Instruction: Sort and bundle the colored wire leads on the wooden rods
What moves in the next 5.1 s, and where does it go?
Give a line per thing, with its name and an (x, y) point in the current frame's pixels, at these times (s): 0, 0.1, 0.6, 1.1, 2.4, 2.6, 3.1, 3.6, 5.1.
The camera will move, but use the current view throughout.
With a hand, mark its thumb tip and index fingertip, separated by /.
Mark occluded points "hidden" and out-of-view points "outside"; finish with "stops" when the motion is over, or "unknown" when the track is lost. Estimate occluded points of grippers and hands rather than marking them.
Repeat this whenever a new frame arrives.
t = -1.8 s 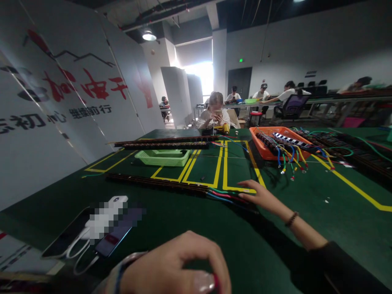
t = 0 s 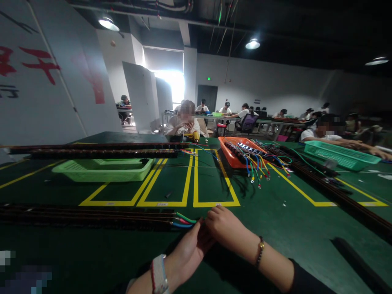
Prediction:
long dark rod assembly with green, red and blue wire leads: (104, 217) (109, 217) (121, 216) (123, 216) (105, 216) (106, 214) stops
right hand: (209, 227)/(210, 226) (209, 227)/(210, 226) (215, 232)/(213, 224) (218, 215)/(218, 212) (214, 218)/(225, 222) (213, 214)/(225, 219) (212, 240)/(216, 224) unknown

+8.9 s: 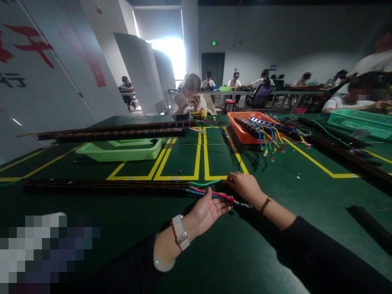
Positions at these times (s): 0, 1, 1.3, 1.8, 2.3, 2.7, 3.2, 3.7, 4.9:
left hand: (207, 184)/(225, 195) (212, 187)/(224, 194) (207, 185)/(220, 197) (216, 190)/(221, 194) (218, 191)/(230, 198) (224, 197)/(230, 209) (224, 197)/(230, 208) (225, 197)/(232, 207) (212, 187)/(223, 197)
right hand: (225, 180)/(230, 181) (223, 185)/(230, 188) (221, 185)/(230, 187) (221, 201)/(223, 193) (229, 194)/(221, 193) (226, 195)/(219, 193) (219, 194)/(218, 178) (219, 196)/(221, 191) (222, 194)/(223, 197)

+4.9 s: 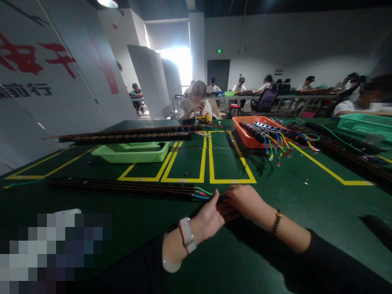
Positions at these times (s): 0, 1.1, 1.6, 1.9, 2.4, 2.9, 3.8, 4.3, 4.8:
left hand: (218, 189)/(230, 200) (218, 189)/(235, 201) (219, 189)/(233, 201) (220, 190)/(234, 198) (218, 189)/(233, 199) (218, 189)/(233, 198) (213, 191)/(228, 202) (218, 192)/(229, 197) (231, 203)/(240, 220)
right hand: (228, 197)/(229, 200) (230, 198)/(236, 200) (227, 196)/(234, 198) (231, 193)/(235, 196) (229, 183)/(233, 185) (229, 188)/(241, 194) (227, 193)/(239, 196) (234, 206)/(227, 198) (234, 201)/(231, 202)

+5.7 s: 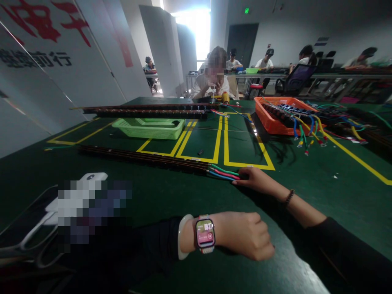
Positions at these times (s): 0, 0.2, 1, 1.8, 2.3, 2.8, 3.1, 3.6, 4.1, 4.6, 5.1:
left hand: (264, 251)/(262, 247) (262, 240)/(259, 235) (260, 231)/(253, 222) (258, 227)/(252, 218) (259, 227)/(251, 218) (241, 174)/(252, 187) (234, 170)/(242, 179) (236, 169)/(245, 177) (237, 170)/(249, 178) (232, 170)/(249, 181) (235, 172)/(247, 183)
right hand: (232, 182)/(241, 182) (233, 182)/(242, 182) (235, 180)/(240, 180) (237, 178)/(239, 177) (238, 178)/(239, 176) (245, 177)/(246, 180) (245, 181)/(243, 183) (246, 183)/(251, 180) (257, 178)/(258, 176) (250, 167)/(254, 165) (249, 184)/(259, 190)

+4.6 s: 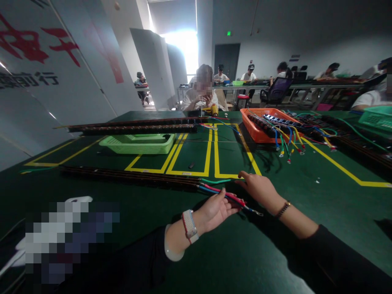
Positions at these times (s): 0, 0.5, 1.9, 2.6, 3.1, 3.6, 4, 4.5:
long dark rod assembly with green, red and blue wire leads: (144, 178) (143, 179) (145, 176) (145, 176) (145, 175) (148, 166) (142, 164) (143, 166)
left hand: (219, 185)/(237, 195) (223, 187)/(235, 197) (226, 189)/(230, 196) (230, 192)/(238, 202) (233, 192)/(238, 201) (235, 186)/(238, 200) (234, 182)/(235, 197) (232, 199)/(235, 220)
right hand: (237, 180)/(242, 177) (236, 199)/(246, 203) (232, 212)/(230, 195) (244, 194)/(233, 193) (243, 195)/(235, 196) (241, 188)/(231, 190) (239, 188)/(230, 186) (200, 173)/(201, 164)

